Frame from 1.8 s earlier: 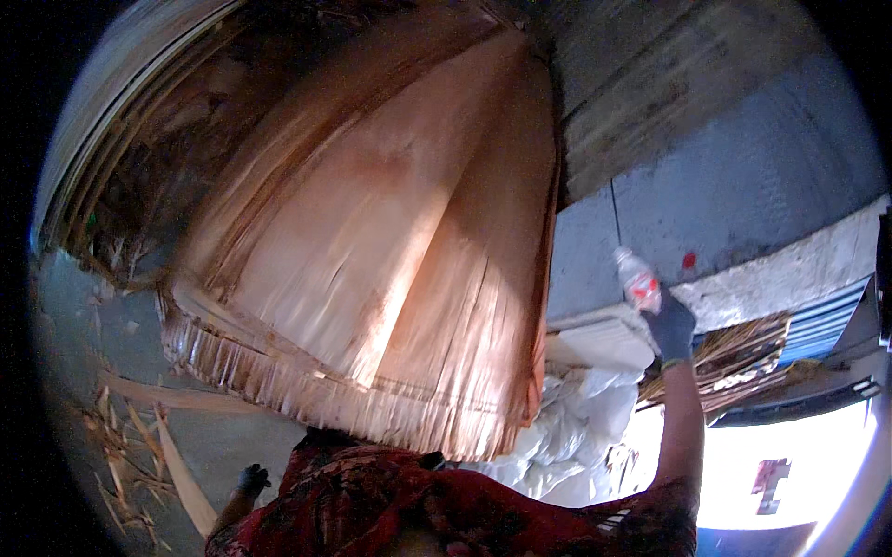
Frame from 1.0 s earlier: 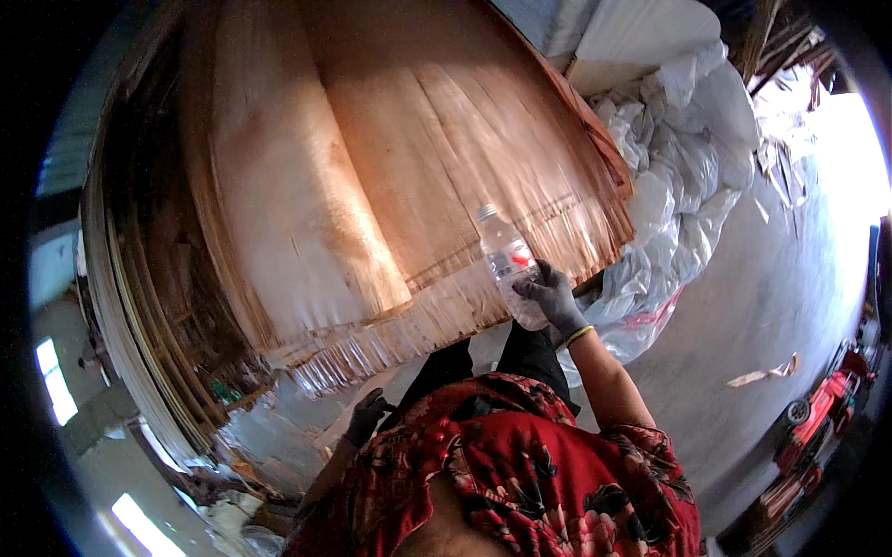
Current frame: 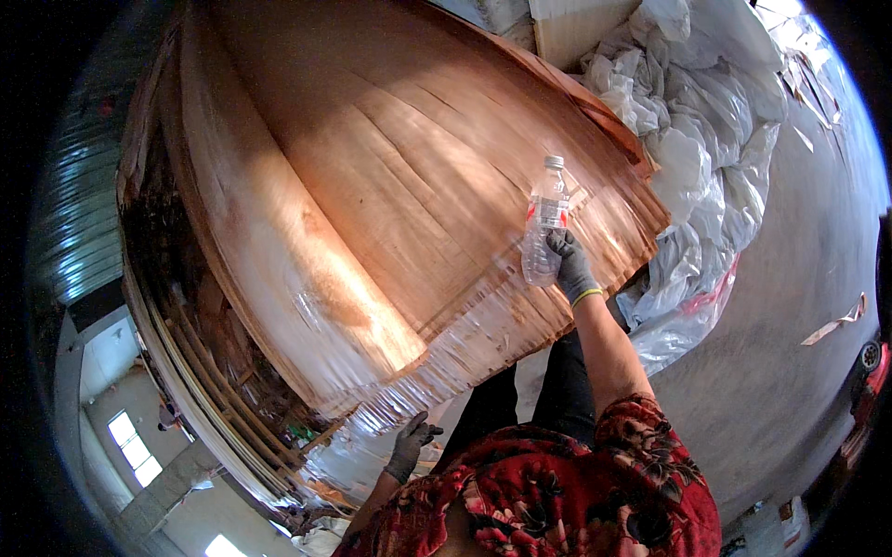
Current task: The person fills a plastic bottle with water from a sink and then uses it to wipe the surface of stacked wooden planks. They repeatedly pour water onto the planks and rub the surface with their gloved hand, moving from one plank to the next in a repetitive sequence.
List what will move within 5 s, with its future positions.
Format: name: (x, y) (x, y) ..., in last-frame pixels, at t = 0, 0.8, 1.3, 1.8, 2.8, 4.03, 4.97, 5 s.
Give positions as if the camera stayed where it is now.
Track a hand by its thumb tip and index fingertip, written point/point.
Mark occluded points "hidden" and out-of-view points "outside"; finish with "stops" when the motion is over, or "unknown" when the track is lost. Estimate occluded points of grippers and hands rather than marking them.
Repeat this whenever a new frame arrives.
clear plastic bottle with red label: (546, 220) (570, 199) (558, 198) (482, 265) (581, 291) (286, 24) (348, 59) (320, 32)
thin wood veneer sheet: (425, 164) (425, 164) (425, 164) (399, 149) (415, 152) (247, 250) stops
left hand: (426, 427)/(428, 413) (424, 428)/(425, 413) (426, 421)/(426, 406) (416, 255)/(395, 251) (472, 274)/(456, 258) (446, 344)/(449, 324) (465, 339)/(469, 327) (464, 344)/(468, 333)
right hand: (551, 234)/(546, 227) (564, 207)/(566, 201) (558, 207)/(553, 202) (492, 298)/(489, 268) (582, 317)/(584, 286) (283, 42)/(305, 13) (367, 32)/(356, 41) (334, 38)/(340, 26)

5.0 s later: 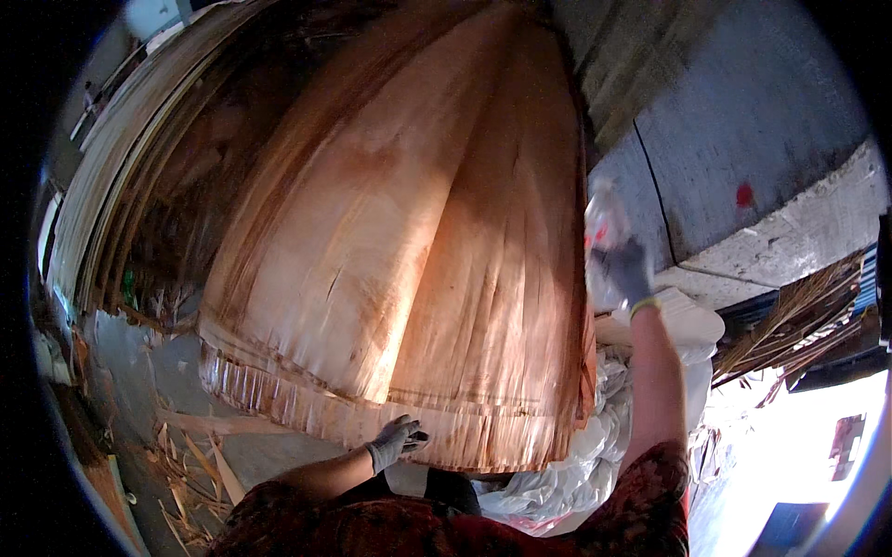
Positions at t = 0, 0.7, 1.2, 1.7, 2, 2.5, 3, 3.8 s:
clear plastic bottle with red label: (606, 241) (516, 455) (544, 422) (530, 406) (525, 424) (506, 437) (513, 416) (465, 431)
thin wood veneer sheet: (495, 272) (495, 272) (495, 272) (569, 343) (539, 340) (443, 275) (368, 254) (353, 270)
left hand: (420, 423)/(417, 418) (444, 438)/(441, 418) (477, 419)/(471, 404) (532, 361)/(516, 364) (498, 363)/(490, 362) (378, 320)/(362, 306) (267, 303)/(266, 301) (255, 310)/(251, 306)
right hand: (607, 254)/(611, 251) (514, 461)/(519, 450) (544, 424)/(540, 418) (530, 413)/(522, 404) (519, 430)/(511, 417) (503, 446)/(504, 436) (509, 425)/(513, 414) (462, 441)/(476, 429)

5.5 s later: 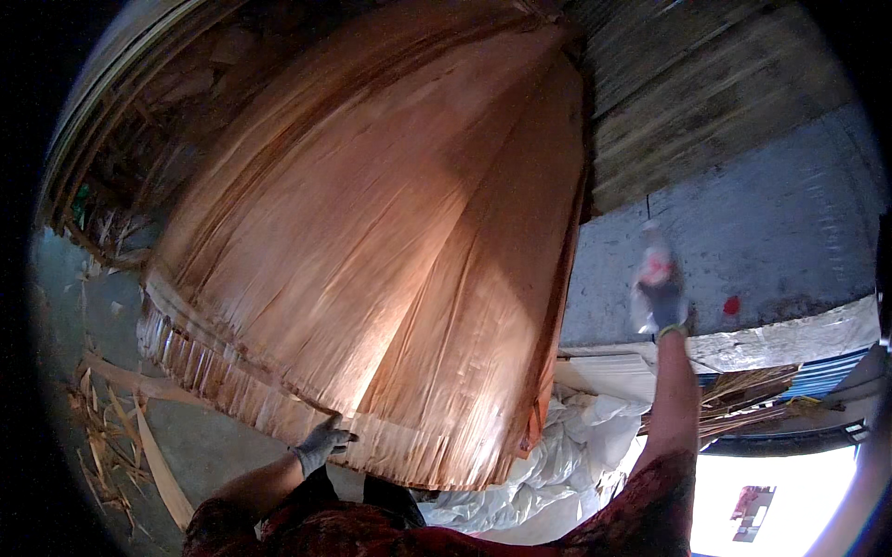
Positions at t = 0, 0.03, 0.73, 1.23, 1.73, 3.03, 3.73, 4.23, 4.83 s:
clear plastic bottle with red label: (655, 273) (680, 267) (615, 287) (465, 446) (435, 414) (448, 404) (401, 409) (419, 482) (604, 414)
narrow jagged wood veneer sheet: (443, 306) (443, 306) (443, 306) (443, 306) (443, 306) (372, 256) (330, 261) stops
left hand: (352, 433)/(341, 414) (348, 433)/(337, 414) (341, 457)/(340, 440) (357, 462)/(355, 447) (430, 387)/(418, 365) (297, 286)/(285, 279) (406, 405)/(401, 395) (411, 475)/(411, 470) (330, 459)/(330, 447)
right hand: (645, 287)/(657, 274) (663, 272)/(677, 260) (589, 342)/(603, 332) (457, 454)/(463, 445) (425, 425)/(439, 426) (456, 434)/(471, 405) (412, 442)/(433, 412) (427, 505)/(427, 486) (596, 439)/(614, 414)

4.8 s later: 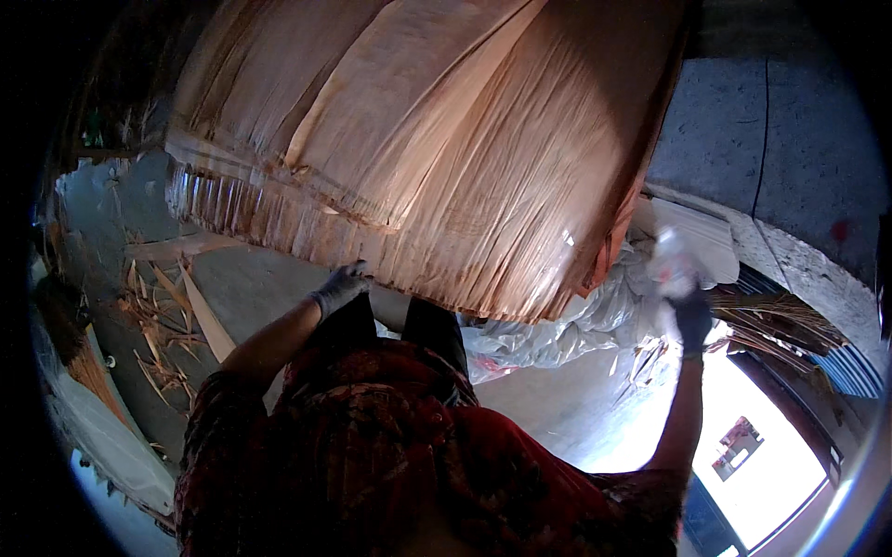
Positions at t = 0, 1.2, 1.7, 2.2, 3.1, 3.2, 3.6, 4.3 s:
clear plastic bottle with red label: (676, 274) (802, 95) hidden (588, 173) (702, 196) (797, 175) (743, 283) (591, 164)
left hand: (372, 282)/(373, 267) (313, 296)/(306, 284) (310, 285)/(308, 277) (431, 248)/(413, 196) (421, 228)/(432, 209) (363, 236)/(376, 219) (281, 268)/(290, 254) (390, 229)/(392, 204)
right hand: (662, 301)/(686, 279) (801, 113)/(816, 109) unknown

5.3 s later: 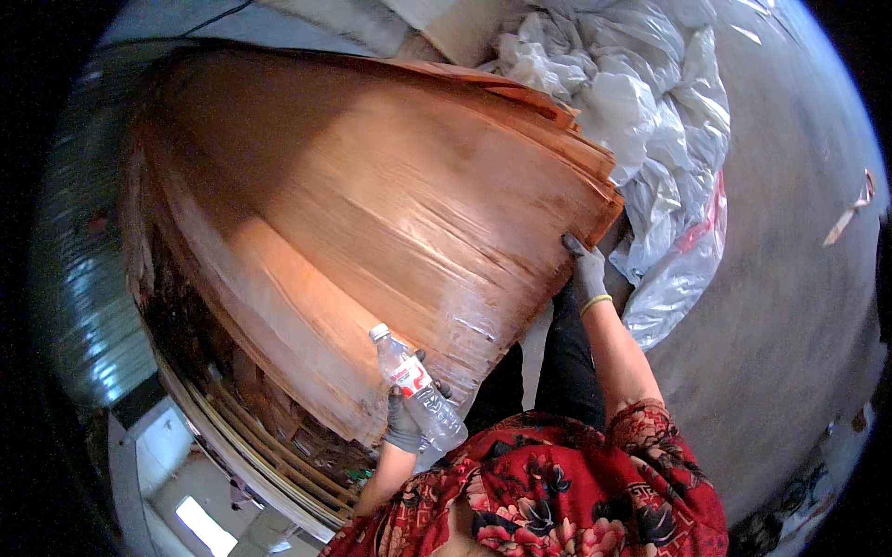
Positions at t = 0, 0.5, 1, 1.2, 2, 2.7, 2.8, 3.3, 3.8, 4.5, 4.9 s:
clear plastic bottle with red label: (418, 389) (367, 429) (368, 425) (378, 427) (303, 447) (368, 383) (369, 379) (360, 375) (361, 385) (289, 435) (321, 400)
bundle of wood veneer sheets: (432, 216) (365, 260) (433, 199) (435, 193) (376, 258) (415, 221) (423, 209) (451, 215) (451, 200) (344, 247) (365, 254)
left hand: (394, 388)/(421, 356) (336, 424)/(357, 391) (342, 424)/(360, 390) (350, 422)/(368, 393) (281, 457)/(295, 407) (346, 389)/(366, 344) (348, 387)/(368, 340) (340, 390)/(362, 328) (334, 403)/(367, 333) (273, 418)/(292, 352) (293, 400)/(310, 339)
right hand: (568, 238)/(572, 231) (434, 405)/(428, 383) (576, 231)/(582, 232) (575, 208)/(584, 202) (414, 379)/(404, 362) (479, 268)/(494, 231) (484, 250)/(527, 212) (523, 251)/(519, 243) (476, 294)/(470, 272) (387, 330)/(410, 296) (431, 315)/(453, 289)

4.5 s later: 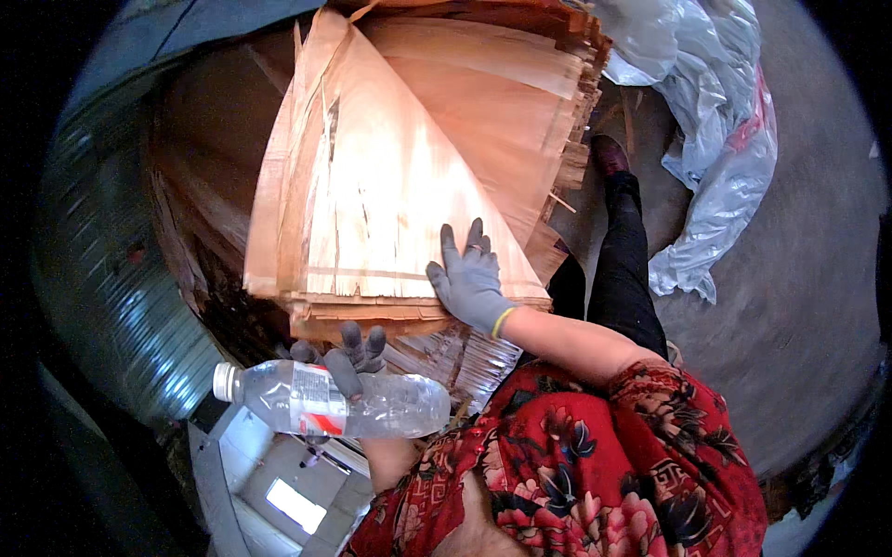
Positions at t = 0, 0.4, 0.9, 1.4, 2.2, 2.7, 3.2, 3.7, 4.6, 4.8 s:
clear plastic bottle with red label: (332, 400) (362, 355) (360, 373) (365, 403) (350, 445) (357, 416) (354, 421) (366, 427) (431, 367) (470, 379)
bundle of wood veneer sheets: (376, 195) (398, 196) (498, 150) (502, 162) (375, 223) (404, 190) (344, 217) (386, 191) (412, 164) (412, 164)
left hand: (313, 385)/(324, 309) (331, 361)/(341, 291) (333, 385)/(332, 310) (341, 411)/(337, 344) (333, 455)/(321, 394) (332, 427)/(328, 363) (331, 438)/(325, 373) (347, 451)/(343, 387) (422, 366)/(422, 347) (462, 374)/(457, 356)
right hand: (432, 267)/(451, 227) (478, 243)/(497, 211) (542, 188)/(537, 198) (472, 266)/(489, 254) (461, 256)/(481, 242) (504, 215)/(542, 198) (453, 271)/(464, 248) (494, 252)/(497, 240) (491, 393)/(442, 352) (491, 407)/(472, 376)

